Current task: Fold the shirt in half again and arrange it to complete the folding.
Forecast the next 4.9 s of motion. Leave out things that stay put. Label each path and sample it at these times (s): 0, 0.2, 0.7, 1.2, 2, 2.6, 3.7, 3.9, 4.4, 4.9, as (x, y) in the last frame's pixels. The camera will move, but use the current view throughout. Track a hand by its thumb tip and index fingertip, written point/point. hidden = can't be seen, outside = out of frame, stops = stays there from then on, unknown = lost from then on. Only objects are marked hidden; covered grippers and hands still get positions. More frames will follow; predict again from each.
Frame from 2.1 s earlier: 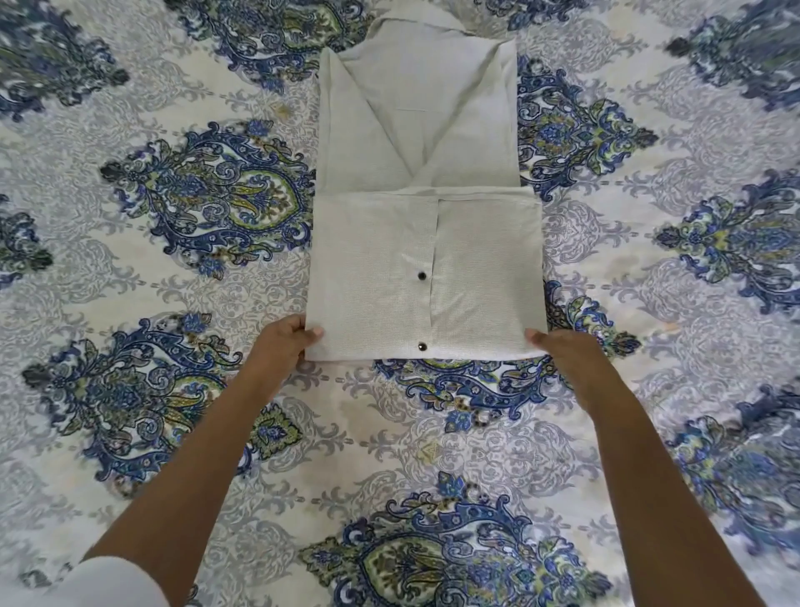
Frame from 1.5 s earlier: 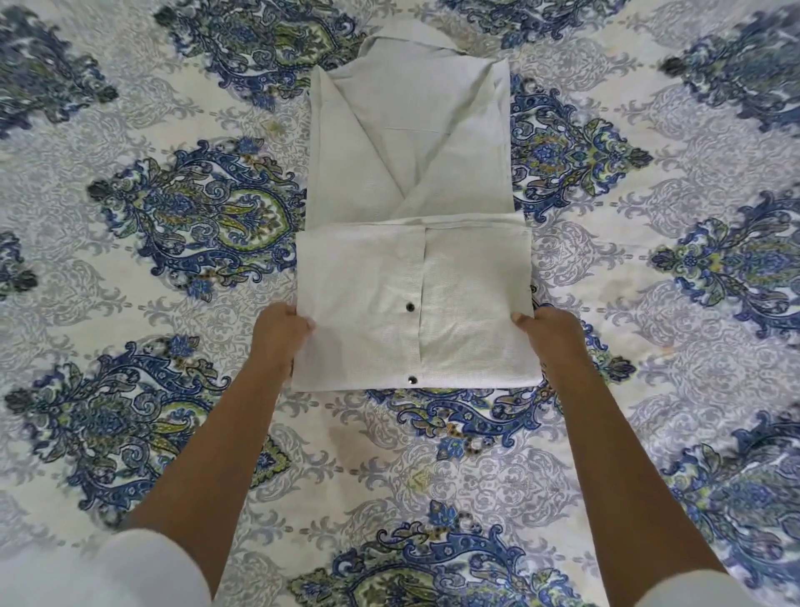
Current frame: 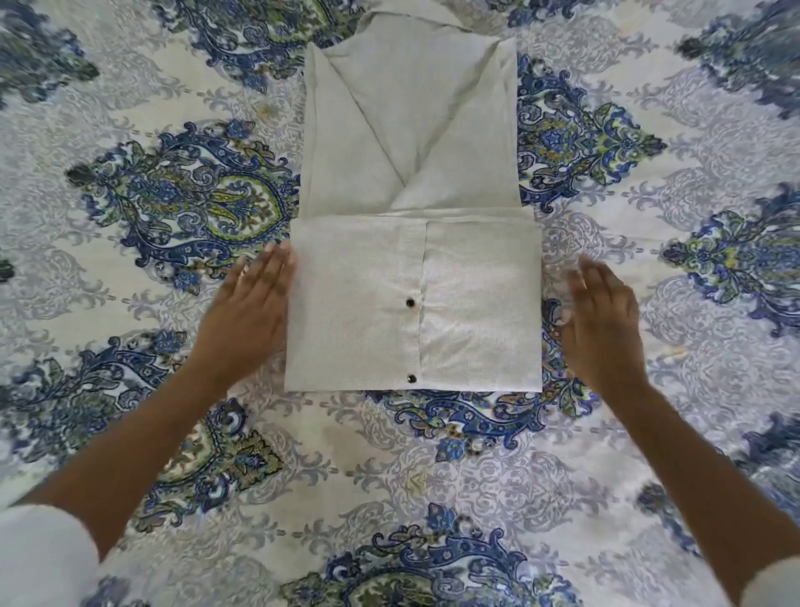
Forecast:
light grey button-up shirt: (412, 210) (412, 210) (412, 210) (412, 210) (412, 253) (412, 261) (403, 263) stops
left hand: (285, 303)/(284, 250) (304, 276)/(335, 233) (327, 260)/(361, 232) (312, 279)/(350, 250) (332, 277)/(342, 281) (313, 315)/(317, 308) (291, 318)/(300, 307) (288, 334)/(304, 324) (291, 314)/(297, 326) (409, 293)/(388, 293)
right hand: (570, 318)/(570, 270) (554, 288)/(522, 247) (546, 261)/(501, 225) (531, 267)/(485, 243) (499, 284)/(491, 273) (510, 294)/(511, 298) (527, 301)/(525, 306) (529, 314)/(518, 309) (511, 306)/(512, 319) (438, 297)/(430, 295)

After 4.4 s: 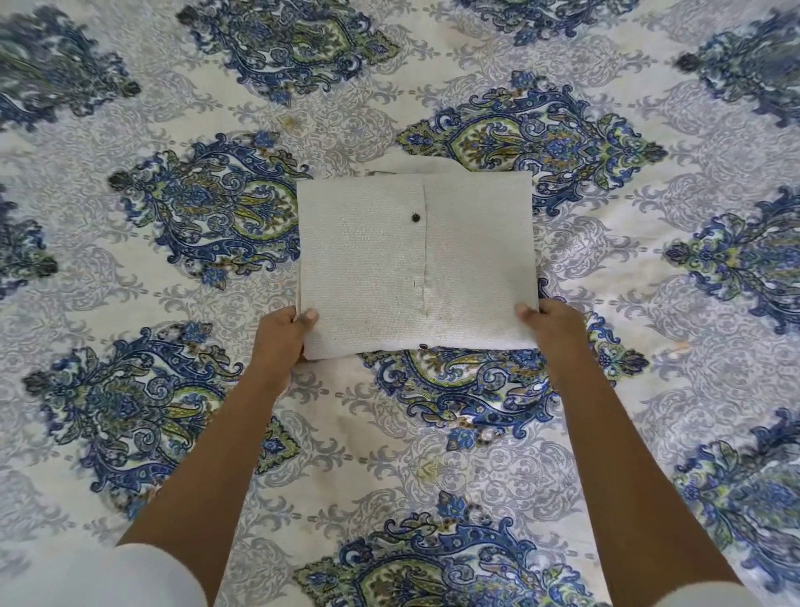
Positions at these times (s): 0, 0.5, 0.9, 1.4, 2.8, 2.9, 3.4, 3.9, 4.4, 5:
light grey button-up shirt: (418, 262) (417, 258) (417, 258) (417, 258) (421, 263) (420, 255) (419, 256) (419, 256) (419, 253) (485, 252)
left hand: (310, 307)/(316, 319) (421, 287)/(402, 288) (420, 266)/(407, 266) (416, 278)/(426, 277) (332, 179)/(324, 180) (327, 167)/(319, 165) (375, 231)/(356, 187) (326, 288)/(284, 249) (331, 285)/(332, 270) (394, 299)/(451, 269)
right hand: (519, 302)/(520, 315) (449, 292)/(441, 291) (460, 304)/(449, 286) (460, 297)/(457, 280) (487, 180)/(492, 171) (489, 164)/(494, 160) (476, 219)/(489, 184) (514, 274)/(550, 258) (487, 264)/(491, 250) (476, 351)/(433, 336)

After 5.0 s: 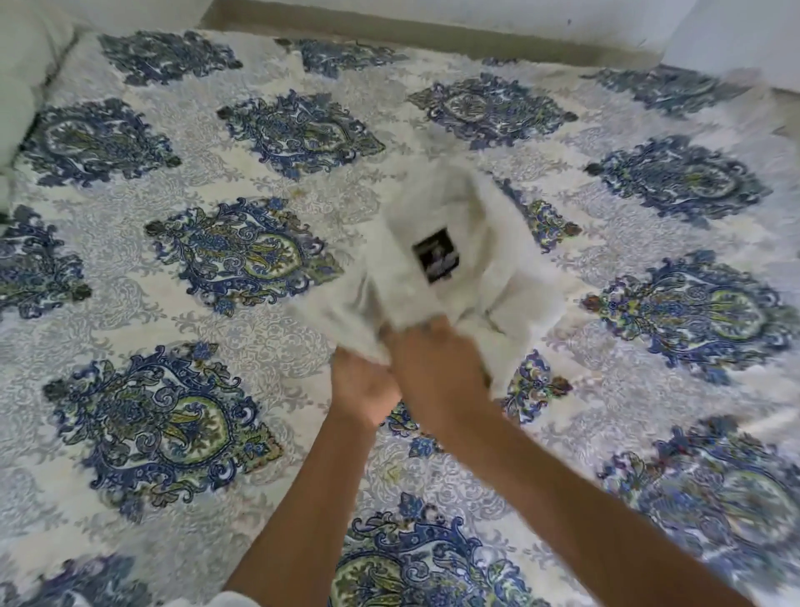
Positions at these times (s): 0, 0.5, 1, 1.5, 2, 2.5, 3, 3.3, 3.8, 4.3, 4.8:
light grey button-up shirt: (435, 288) (403, 387) (374, 439) (369, 450) (363, 436) (363, 437) (477, 531) outside hidden hidden outside
left hand: (369, 320)/(411, 299) (365, 429)/(360, 417) (291, 456)/(296, 441) (267, 416)/(263, 408) (255, 387)/(251, 386) (289, 470)/(283, 456) (348, 512)/(345, 471) outside unknown
right hand: (421, 348)/(395, 343) (468, 337)/(474, 324) (469, 452)/(466, 441) (436, 376)/(449, 372) (433, 349)/(437, 345) (441, 432)/(442, 417) (642, 571)/(645, 555) outside unknown

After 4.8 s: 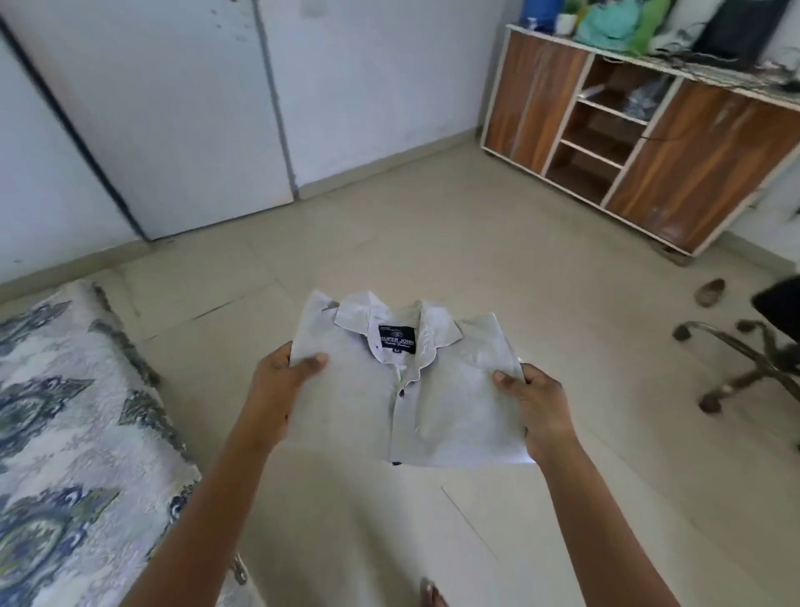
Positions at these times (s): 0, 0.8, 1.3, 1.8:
light grey button-up shirt: (406, 386) (69, 290) outside (3, 330)
left hand: (325, 357)/(330, 347) outside outside outside
right hand: (495, 377)/(493, 382) (119, 250)/(121, 253) (2, 253)/(8, 254) (4, 297)/(11, 298)

